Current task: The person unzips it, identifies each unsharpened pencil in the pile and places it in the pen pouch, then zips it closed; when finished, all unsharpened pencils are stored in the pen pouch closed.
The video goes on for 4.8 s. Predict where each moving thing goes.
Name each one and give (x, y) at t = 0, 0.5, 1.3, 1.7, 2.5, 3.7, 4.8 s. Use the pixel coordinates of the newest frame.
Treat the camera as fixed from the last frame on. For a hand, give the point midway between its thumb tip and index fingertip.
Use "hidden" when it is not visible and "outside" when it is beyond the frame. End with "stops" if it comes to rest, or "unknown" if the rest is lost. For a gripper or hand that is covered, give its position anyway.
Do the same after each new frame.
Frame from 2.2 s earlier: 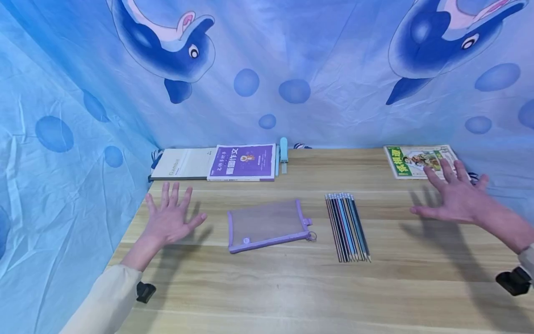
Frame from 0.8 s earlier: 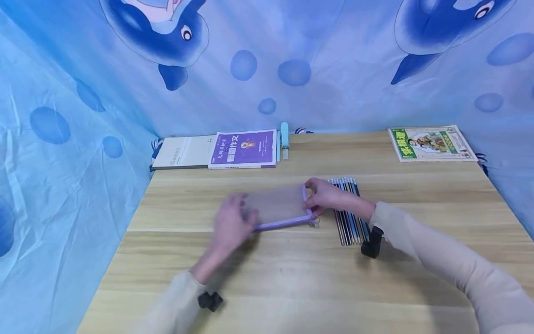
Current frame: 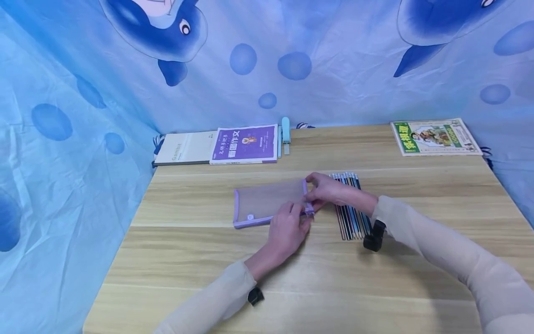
red striped unsharpened pencil: (336, 208) (336, 208) (336, 208) (336, 208) (336, 208) (335, 209) (318, 207)
left hand: (304, 216) (296, 217) (257, 221) (231, 227) (251, 221) (268, 212) (269, 204)
right hand: (301, 191) (300, 199) (303, 197) (305, 198) (302, 197) (328, 196) (314, 193)

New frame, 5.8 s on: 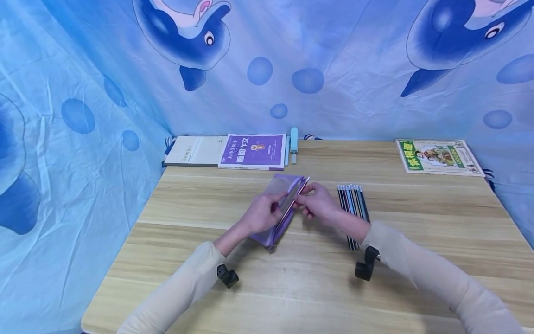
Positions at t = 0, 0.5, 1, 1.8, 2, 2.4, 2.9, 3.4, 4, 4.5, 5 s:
black striped unsharpened pencil: (344, 215) (344, 215) (344, 215) (344, 217) (343, 217) (341, 220) (335, 221) (314, 207) (298, 206) (294, 209) (291, 209)
right hand: (294, 197) (290, 202) (302, 199) (338, 205) (338, 206) (336, 214) (329, 209) (315, 195) (301, 196) (295, 202) (296, 203)

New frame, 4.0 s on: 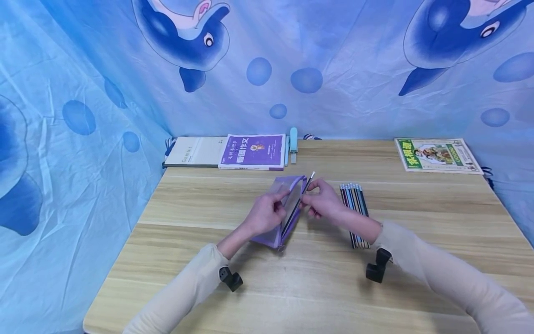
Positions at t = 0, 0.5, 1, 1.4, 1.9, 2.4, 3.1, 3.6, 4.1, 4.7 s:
dark striped unsharpened pencil: (347, 215) (347, 215) (347, 215) (347, 215) (347, 215) (347, 215) (347, 216) (343, 217) (339, 218) (309, 197)
right hand: (301, 195) (295, 201) (295, 202) (291, 204) (286, 199) (305, 195) (341, 204) unknown

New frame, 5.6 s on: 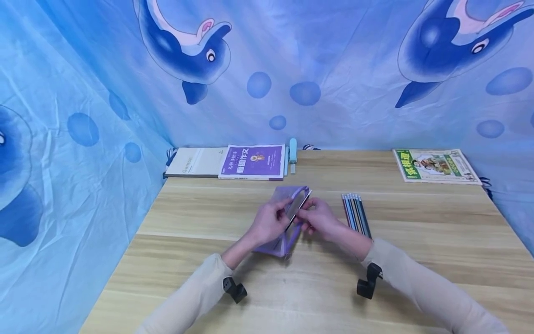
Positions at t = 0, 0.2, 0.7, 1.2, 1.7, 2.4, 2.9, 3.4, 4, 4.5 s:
yellow unsharpened pencil: hidden hidden hidden hidden (362, 226) (362, 226) (362, 226) (356, 226) (354, 225) (338, 211)
right hand: (295, 212) (293, 214) (292, 215) (320, 206) (348, 212) (354, 216) (353, 217) (354, 219) (351, 222) (337, 207)

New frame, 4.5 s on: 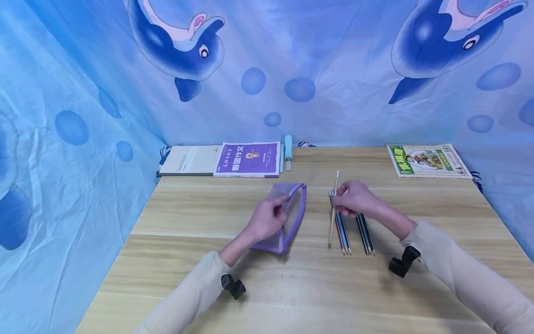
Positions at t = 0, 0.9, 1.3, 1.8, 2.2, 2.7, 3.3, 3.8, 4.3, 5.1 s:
yellow unsharpened pencil: (334, 207) (301, 206) (296, 211) (294, 213) (292, 212) (291, 213) hidden hidden hidden hidden
right hand: (332, 203) (301, 203) (295, 209) (292, 211) (290, 211) (288, 213) (289, 211) (339, 201) (352, 212) (350, 216)

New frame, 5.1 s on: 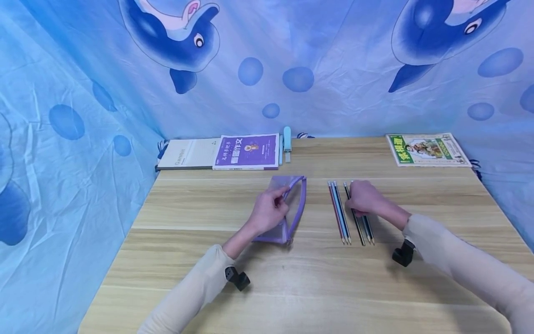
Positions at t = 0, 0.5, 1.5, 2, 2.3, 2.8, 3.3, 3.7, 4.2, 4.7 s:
black striped unsharpened pencil: (354, 214) (348, 209) (299, 200) (295, 204) (293, 206) (291, 207) hidden hidden hidden hidden
right hand: (350, 208) (342, 199) (303, 191) (298, 198) (297, 199) (293, 201) (288, 203) (318, 193) (356, 197) (332, 188)

